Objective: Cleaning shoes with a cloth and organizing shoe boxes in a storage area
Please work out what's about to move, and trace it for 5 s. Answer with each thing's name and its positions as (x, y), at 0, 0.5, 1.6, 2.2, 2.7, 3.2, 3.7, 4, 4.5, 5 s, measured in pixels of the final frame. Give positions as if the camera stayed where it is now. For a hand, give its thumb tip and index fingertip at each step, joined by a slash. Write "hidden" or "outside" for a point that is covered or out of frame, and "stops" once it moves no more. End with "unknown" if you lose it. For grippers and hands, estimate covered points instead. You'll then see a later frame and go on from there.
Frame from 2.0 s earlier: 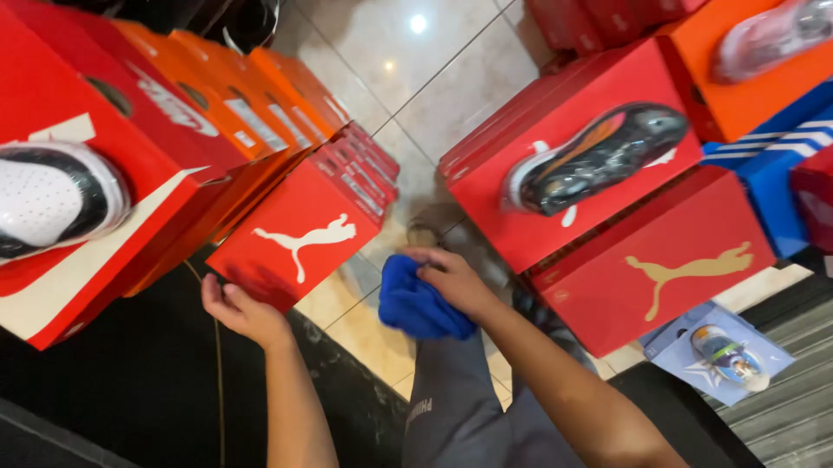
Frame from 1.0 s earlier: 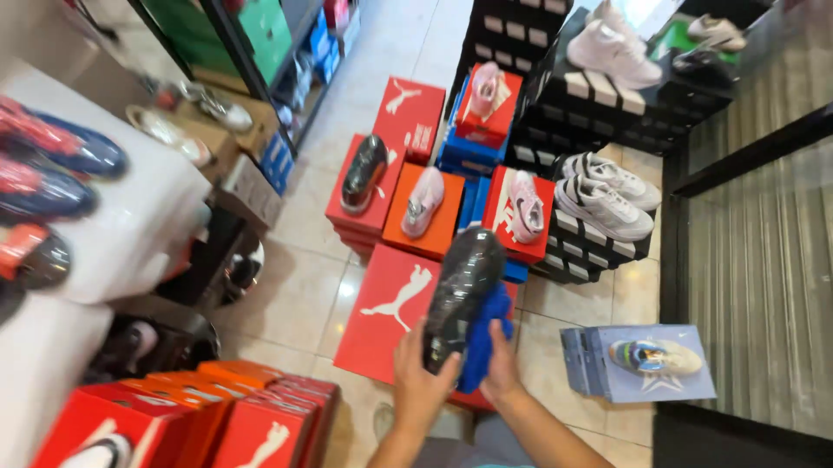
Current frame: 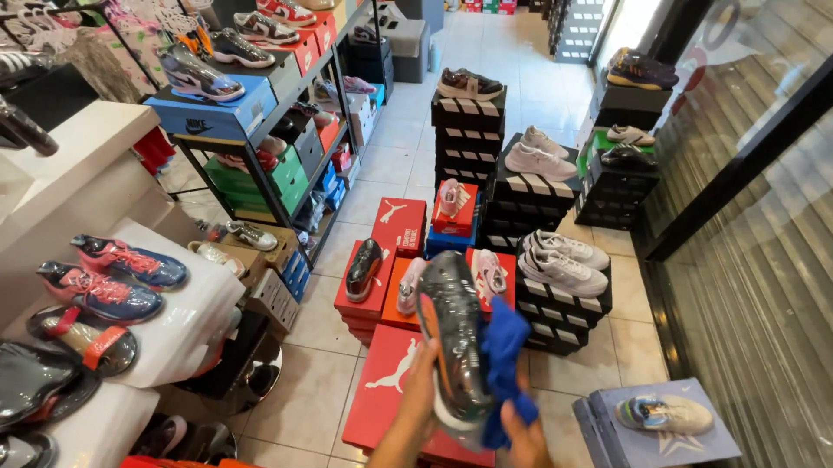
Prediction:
blue cleaning cloth: (505, 364) (428, 332) (301, 256) (344, 277) (312, 295) (366, 268) (293, 292) (311, 347) (364, 257) (379, 304)
plastic-wrapped black sneaker with orange stripe: (456, 341) (408, 309) (315, 351) (321, 304) (290, 254) (313, 252) (323, 234) (313, 254) (326, 311) (331, 302)
left hand: (432, 344)/(451, 336) (403, 372)/(390, 309) (283, 326)/(310, 299) (271, 306)/(311, 283) (254, 291)/(269, 262) (277, 287)/(290, 256) (277, 277)/(296, 254) (260, 276)/(297, 262) (267, 313)/(317, 295) (255, 324)/(306, 262)
right hand: (509, 412)/(513, 381) (407, 389)/(403, 350) (278, 306)/(272, 274) (325, 296)/(353, 259) (289, 342)/(287, 304) (326, 326)/(345, 270) (263, 341)/(268, 303) (266, 358)/(266, 358) (345, 265)/(358, 247) (364, 318)/(404, 285)

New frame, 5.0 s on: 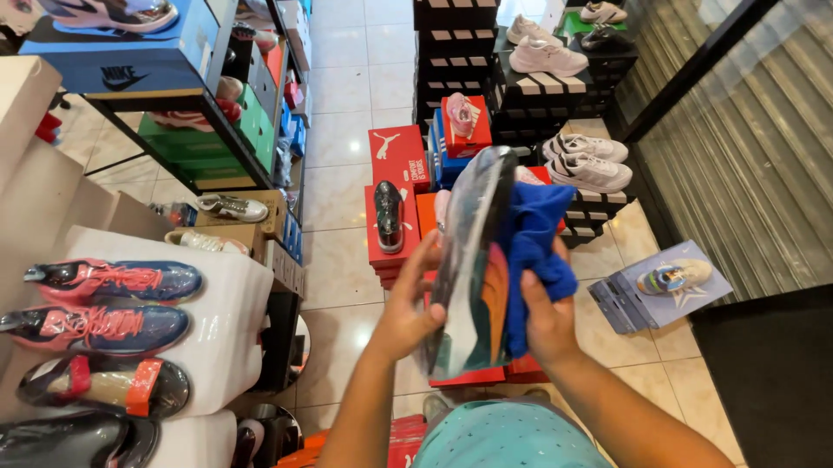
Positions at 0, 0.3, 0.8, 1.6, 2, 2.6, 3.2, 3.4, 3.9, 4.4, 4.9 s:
blue cleaning cloth: (535, 254) (484, 285) (496, 309) (574, 276) (508, 351) (547, 291) (495, 234) (514, 205) (521, 189) (534, 300) (533, 222)
plastic-wrapped black sneaker with orange stripe: (474, 266) (452, 255) (419, 265) (391, 269) (437, 252) (494, 279) (483, 320) (495, 308) (490, 300) (443, 220) (513, 296)
left hand: (444, 318)/(432, 233) (431, 302)/(435, 249) (382, 289)/(413, 255) (350, 261)/(403, 238) (409, 249)/(406, 212) (462, 262)/(469, 234) (466, 285)/(462, 248) (489, 302)/(481, 254) (486, 289)/(473, 238) (426, 247)/(406, 209) (513, 294)/(485, 239)
right hand: (529, 274)/(551, 226) (474, 338)/(478, 286) (491, 285)/(462, 274) (528, 266)/(522, 249) (524, 294)/(514, 307) (551, 283)/(549, 256) (473, 293)/(467, 233) (509, 245)/(500, 194) (508, 222)/(512, 174) (513, 354)/(518, 308) (514, 254)/(530, 195)

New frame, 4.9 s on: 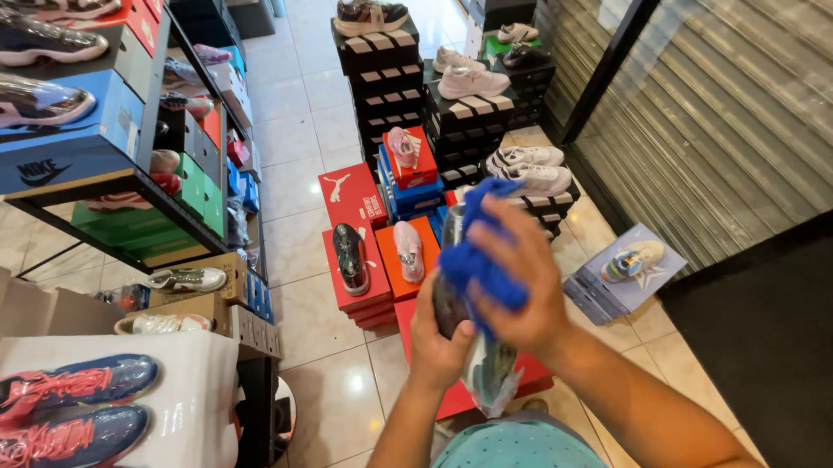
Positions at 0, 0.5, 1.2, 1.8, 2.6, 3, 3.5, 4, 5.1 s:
blue cleaning cloth: (479, 254) (474, 281) (512, 262) (477, 250) (474, 253) (503, 294) (529, 306) (520, 293) (470, 296)
plastic-wrapped black sneaker with orange stripe: (476, 325) (440, 299) (457, 288) (445, 347) (424, 267) (366, 238) (472, 235) (449, 275) (447, 240)
left hand: (475, 324)/(442, 271) (458, 337)/(425, 278) (473, 326)/(423, 270) (463, 340)/(433, 285) (439, 287)/(393, 239) (373, 272)/(325, 233) (433, 307)/(403, 240) (409, 301)/(425, 268) (440, 331)/(407, 270)
right hand: (467, 286)/(471, 230) (440, 336)/(450, 301) (481, 310)/(510, 229) (460, 310)/(448, 285) (457, 238)/(466, 177) (483, 322)/(508, 249) (512, 289)/(499, 211) (517, 290)/(550, 234) (443, 350)/(419, 320)

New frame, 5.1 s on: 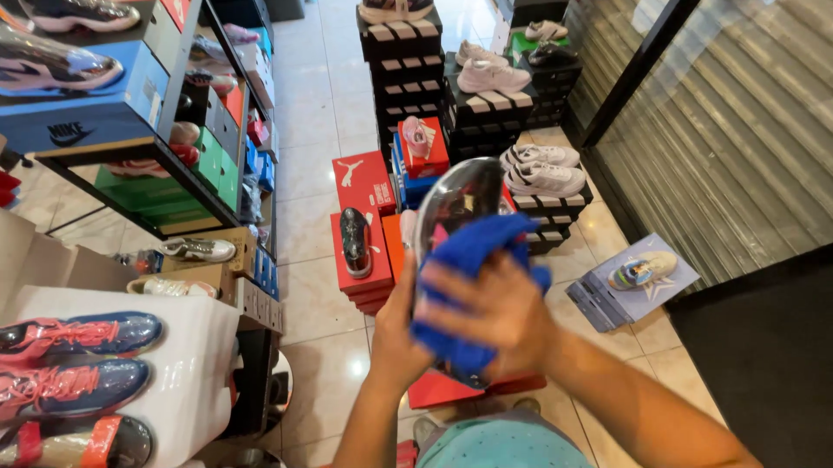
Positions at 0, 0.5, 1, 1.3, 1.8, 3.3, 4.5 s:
blue cleaning cloth: (475, 286) (498, 190) (522, 264) (487, 284) (459, 228) (526, 269) (440, 441)
plastic-wrapped black sneaker with orange stripe: (456, 227) (470, 304) (453, 225) (437, 272) (449, 275) (480, 323) outside
left hand: (441, 319)/(412, 254) (478, 323)/(429, 259) (437, 274)/(388, 222) (421, 292)/(417, 262) (439, 275)/(428, 239) (445, 319)/(461, 297) outside
right hand: (442, 339)/(421, 306) (468, 245)/(454, 195) (504, 223)/(497, 206) (468, 285)/(468, 237) (446, 261)/(441, 201) (502, 237)/(500, 208) (407, 399)/(402, 396)

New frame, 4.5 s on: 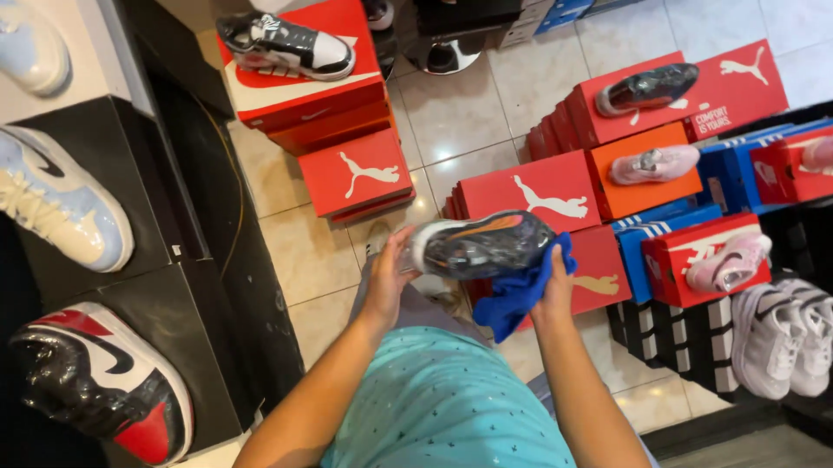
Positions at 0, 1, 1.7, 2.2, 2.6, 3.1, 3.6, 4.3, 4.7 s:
blue cleaning cloth: (521, 290) (404, 172) (414, 206) (409, 189) (408, 196) (406, 185) (418, 188) (469, 230) (406, 194)
plastic-wrapped black sneaker with orange stripe: (479, 246) (356, 154) (364, 152) (364, 152) (364, 152) (365, 153) (361, 163) (382, 164) (368, 167)
left hand: (390, 237)/(413, 225) (331, 162)/(317, 160) (304, 141)/(312, 161) (311, 149)/(307, 153) (319, 157)/(318, 163) (320, 156)/(315, 158) (331, 180)/(318, 165) (361, 189)/(353, 161) (342, 183)/(317, 173)
right hand: (557, 249)/(553, 242) (399, 145)/(409, 140) (400, 179)/(416, 169) (400, 168)/(422, 153) (395, 173)/(412, 164) (393, 157)/(414, 140) (415, 167)/(431, 157) (466, 215)/(483, 199) (394, 175)/(410, 149)

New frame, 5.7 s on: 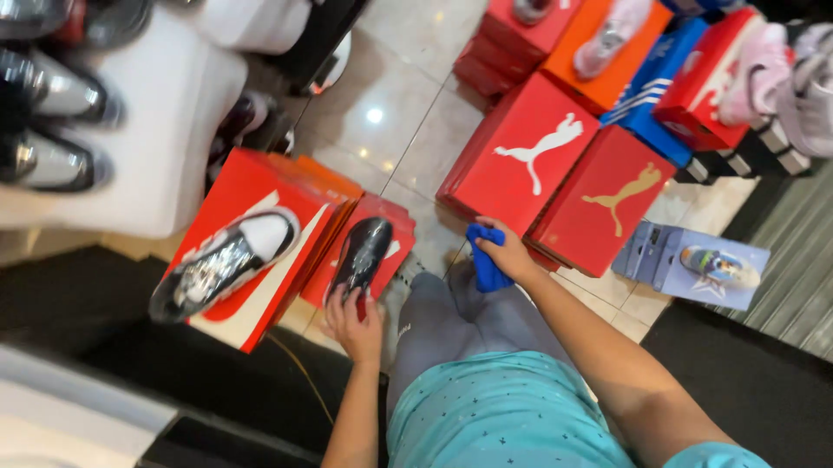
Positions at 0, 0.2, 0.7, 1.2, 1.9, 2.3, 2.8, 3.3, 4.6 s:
blue cleaning cloth: (487, 259) (519, 251) (493, 251) (412, 254) (488, 233) (579, 170) (555, 162) (583, 187) (579, 184)
plastic-wrapped black sneaker with orange stripe: (361, 260) (359, 263) (359, 252) (353, 257) (350, 292) (360, 247) (360, 247) (360, 247) hidden
left hand: (372, 296)/(362, 287) (382, 279)/(365, 265) (361, 283)/(339, 277) (330, 295)/(312, 302) (385, 283)/(364, 271) (464, 163)/(448, 142) (433, 147)/(427, 140) (413, 173)/(412, 166) (392, 188)/(387, 196)
right hand: (473, 244)/(475, 220) (511, 236)/(512, 216) (478, 241)/(473, 216) (390, 246)/(388, 209) (485, 214)/(473, 194) (586, 150)/(584, 131) (550, 141)/(553, 127) (572, 164)/(574, 149) (566, 155)/(569, 161)

